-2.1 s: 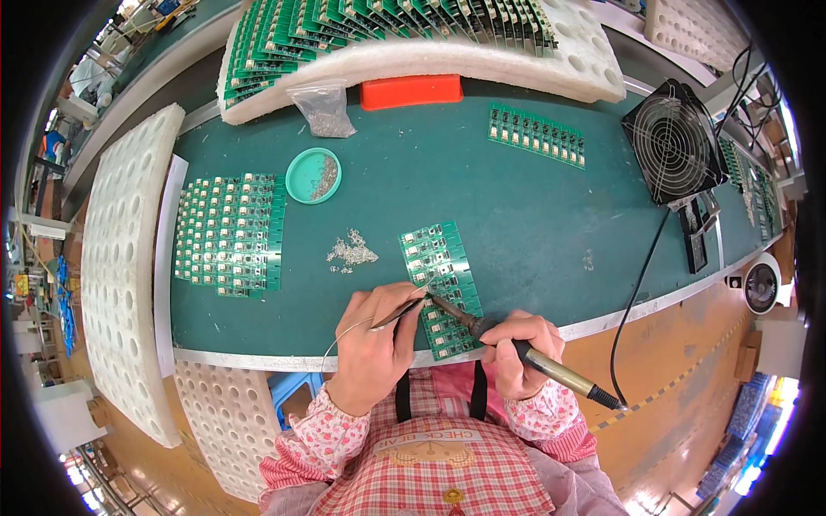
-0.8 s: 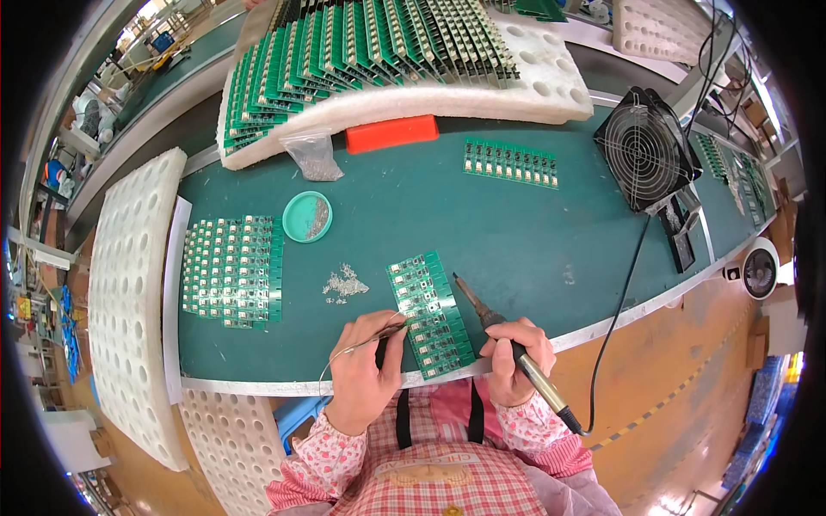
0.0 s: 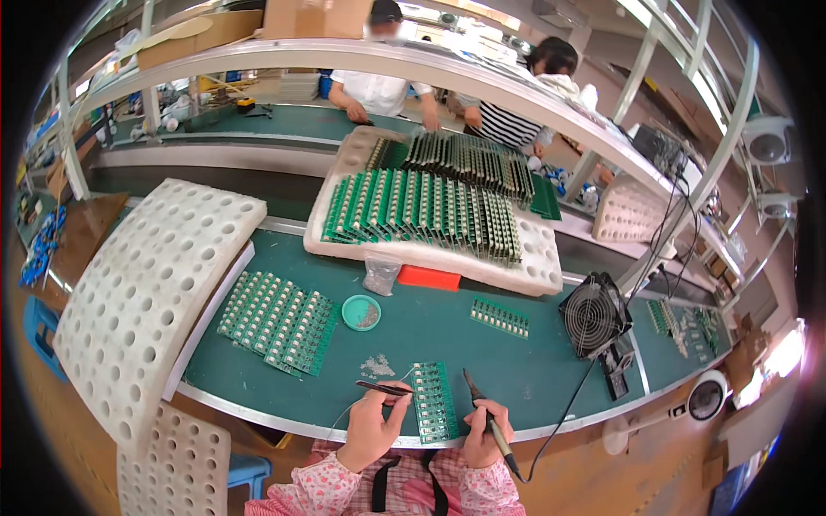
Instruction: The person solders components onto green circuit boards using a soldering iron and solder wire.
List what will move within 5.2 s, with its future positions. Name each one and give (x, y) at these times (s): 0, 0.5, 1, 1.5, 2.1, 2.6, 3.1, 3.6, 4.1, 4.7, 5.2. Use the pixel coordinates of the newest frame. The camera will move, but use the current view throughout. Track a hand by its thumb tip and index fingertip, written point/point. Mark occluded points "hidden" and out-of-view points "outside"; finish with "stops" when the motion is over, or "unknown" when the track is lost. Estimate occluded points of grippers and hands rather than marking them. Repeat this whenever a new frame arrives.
soldering iron: (489, 418) (484, 418) (478, 419) (477, 414) (477, 416) (476, 421) (468, 424) (463, 406) stops
black tweezers: (383, 388) (385, 386) (391, 396) (395, 393) (400, 399) (399, 410) (388, 417) (340, 390) (332, 380) (339, 384) (340, 385)
thin solder wire: (361, 401) (366, 396) (368, 405) (367, 405) (371, 408) (375, 411) (372, 418) (340, 388) (324, 379) (328, 385) (329, 387)
left hand: (407, 400)/(404, 390) (406, 397)/(404, 389) (413, 406)/(412, 397) (413, 403)/(412, 393) (419, 409)/(416, 400) (423, 417)/(422, 411) (415, 423)/(414, 412) (366, 393)/(364, 382) (355, 383)/(354, 375) (353, 385)/(354, 377) (356, 390)/(356, 381)
right hand: (479, 407)/(479, 403) (475, 406)/(476, 401) (466, 414)/(468, 407) (464, 411)/(467, 404) (463, 414)/(468, 405) (460, 418)/(466, 408) (452, 426)/(459, 410) (432, 429)/(453, 395) stops

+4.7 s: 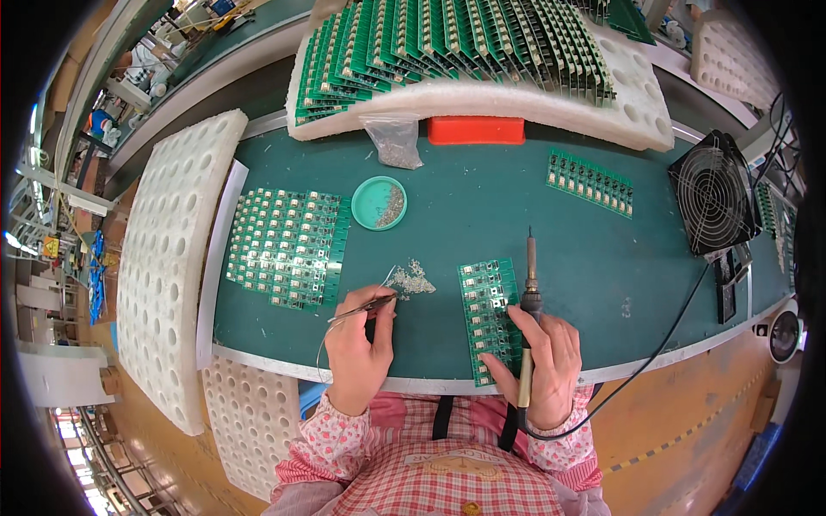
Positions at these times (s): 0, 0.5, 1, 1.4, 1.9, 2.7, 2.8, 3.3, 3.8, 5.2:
soldering iron: (529, 326) (530, 326) (530, 326) (525, 323) (520, 300) (532, 320) (533, 319) (533, 321) (572, 363) (556, 366)
black tweezers: (365, 307) (368, 307) (362, 309) (420, 327) (430, 315) (440, 321) stops
thin solder wire: (351, 311) (353, 312) (346, 313) (403, 330) (408, 322) (411, 330) (411, 329) (413, 333) (414, 333) (408, 336)
green circuit board panel: (493, 320) (493, 320) (491, 319) (490, 317) (485, 294) stops
left hand: (384, 303)/(384, 293) (391, 308)/(388, 298) (384, 303)/(387, 294) (447, 329)/(450, 320) (452, 320)/(454, 310) stops
right hand: (489, 354)/(516, 309) (489, 355)/(514, 309) (491, 351)/(518, 307) (486, 353)/(512, 303) (487, 334)/(511, 277) (498, 339)/(524, 296) (498, 339)/(524, 296) (496, 342)/(525, 299) (544, 355)/(560, 340) (542, 350)/(540, 347)

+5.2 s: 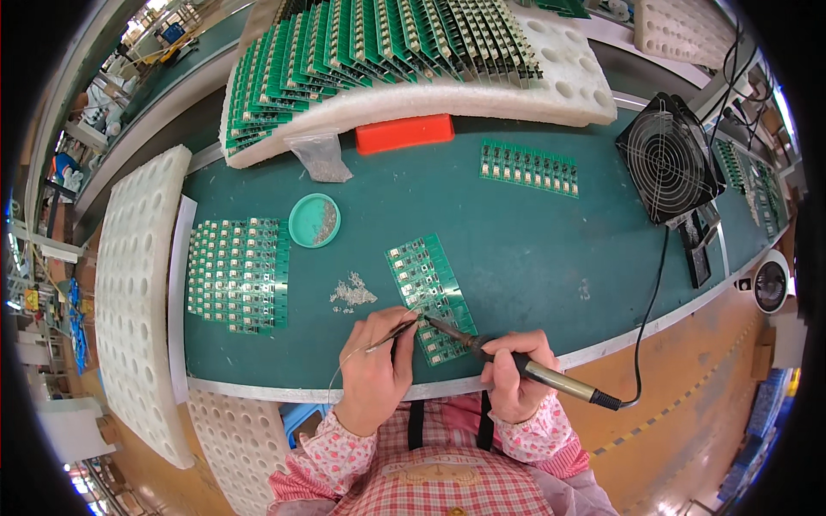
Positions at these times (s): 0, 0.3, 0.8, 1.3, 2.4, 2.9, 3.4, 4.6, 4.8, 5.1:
soldering iron: (514, 360) (510, 360) (497, 372) (518, 371) (482, 324) (492, 322) stops
black tweezers: (392, 334) (394, 335) (395, 335) (388, 333) (335, 316) (340, 318) (341, 318) (385, 333) stops
thin solder wire: (360, 348) (363, 348) (362, 348) (359, 348) (320, 327) (322, 326) (323, 327) (356, 345) stops
left hand: (407, 329)/(407, 318) (411, 331)/(413, 313) (409, 332)/(413, 312) (405, 330)/(409, 315) (361, 316)/(354, 310) (363, 317)/(357, 309) (362, 318)/(356, 317) (405, 334)/(405, 320) stops
right hand: (497, 346)/(494, 343) (482, 346)/(484, 343) (466, 359)/(472, 356) (489, 357)/(496, 350) (440, 344)/(469, 291) (453, 341)/(481, 292) (454, 341)/(480, 292) (455, 340)/(480, 297) stops

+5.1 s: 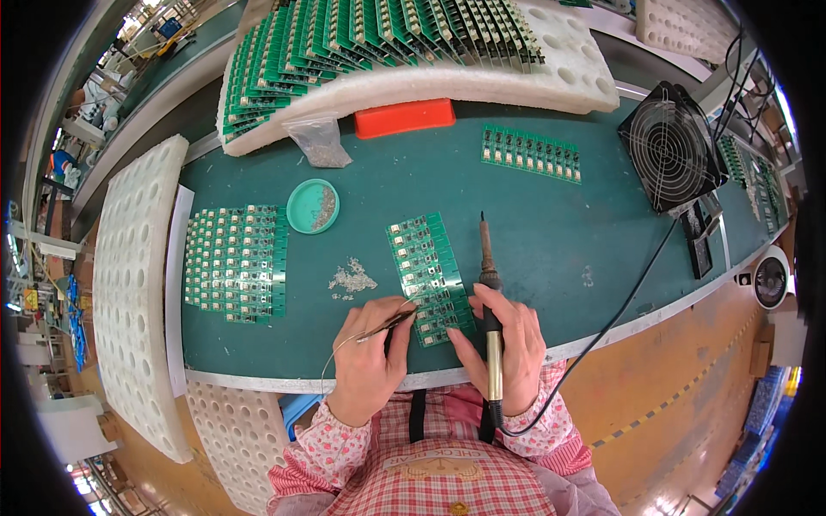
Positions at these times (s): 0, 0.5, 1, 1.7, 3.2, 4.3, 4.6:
soldering iron: (492, 315) (530, 357) (520, 357) (513, 355) (521, 371) (523, 362) (520, 360)
right hand: (456, 330)/(481, 288) (505, 352)/(513, 336) (515, 368)/(510, 343) (495, 344)/(492, 339) (501, 354)/(506, 342) (521, 368)/(512, 342) (512, 355)/(505, 344)

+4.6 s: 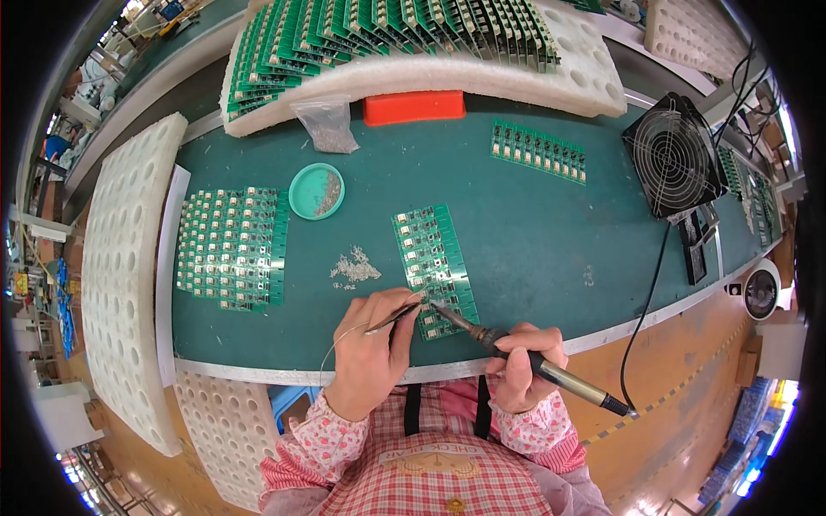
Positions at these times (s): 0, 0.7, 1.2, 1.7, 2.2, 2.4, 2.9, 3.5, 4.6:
soldering iron: (524, 356) (506, 362) (518, 365) (526, 357) (527, 355) (526, 354) (525, 355) (518, 357) (524, 365)
black tweezers: (394, 317) (394, 318) (380, 318) (365, 317) (340, 295) (343, 294) (347, 294) (346, 307) (385, 331)
thin solder wire: (359, 326) (359, 327) (350, 327) (340, 326) (320, 305) (321, 304) (322, 306) (327, 316) (356, 339)
right hand: (518, 350)/(509, 340) (477, 347)/(480, 343) (487, 353)/(489, 346) (504, 341)/(505, 334) (510, 347)/(511, 335) (511, 348)/(510, 337) (510, 350)/(512, 337) (497, 345)/(498, 339) (514, 356)/(507, 346)

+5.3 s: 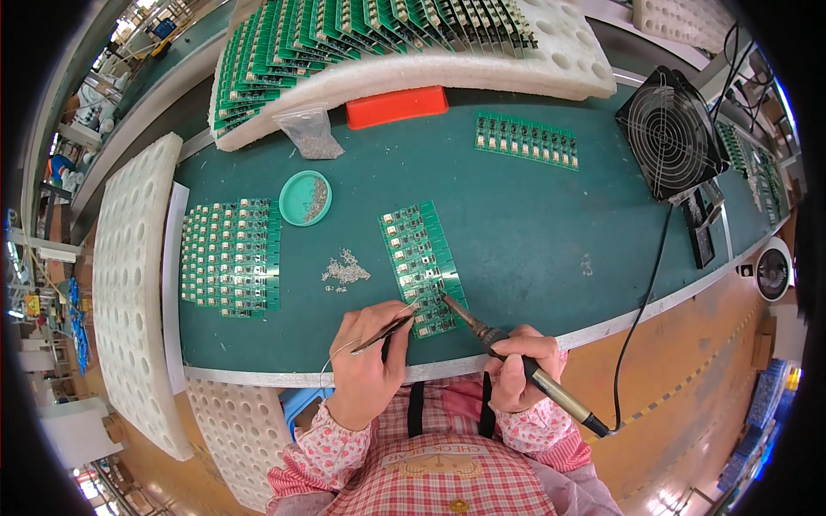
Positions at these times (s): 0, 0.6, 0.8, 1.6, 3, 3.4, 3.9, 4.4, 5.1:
soldering iron: (519, 361) (525, 367) (521, 366) (515, 365) (518, 364) (481, 316) (493, 312) stops
black tweezers: (383, 333) (385, 332) (386, 332) (387, 332) (388, 334) (348, 330) (334, 294) (337, 298) (341, 296)
thin solder wire: (352, 342) (352, 342) (352, 342) (354, 341) (355, 341) (325, 338) (315, 305) stops
right hand: (510, 356)/(502, 341) (514, 367)/(508, 352) (512, 373)/(507, 356) (501, 353)/(495, 348) (497, 352)/(499, 344) (454, 325)/(469, 291) (462, 317)/(478, 284) (464, 320)/(477, 289) (465, 320)/(477, 291)

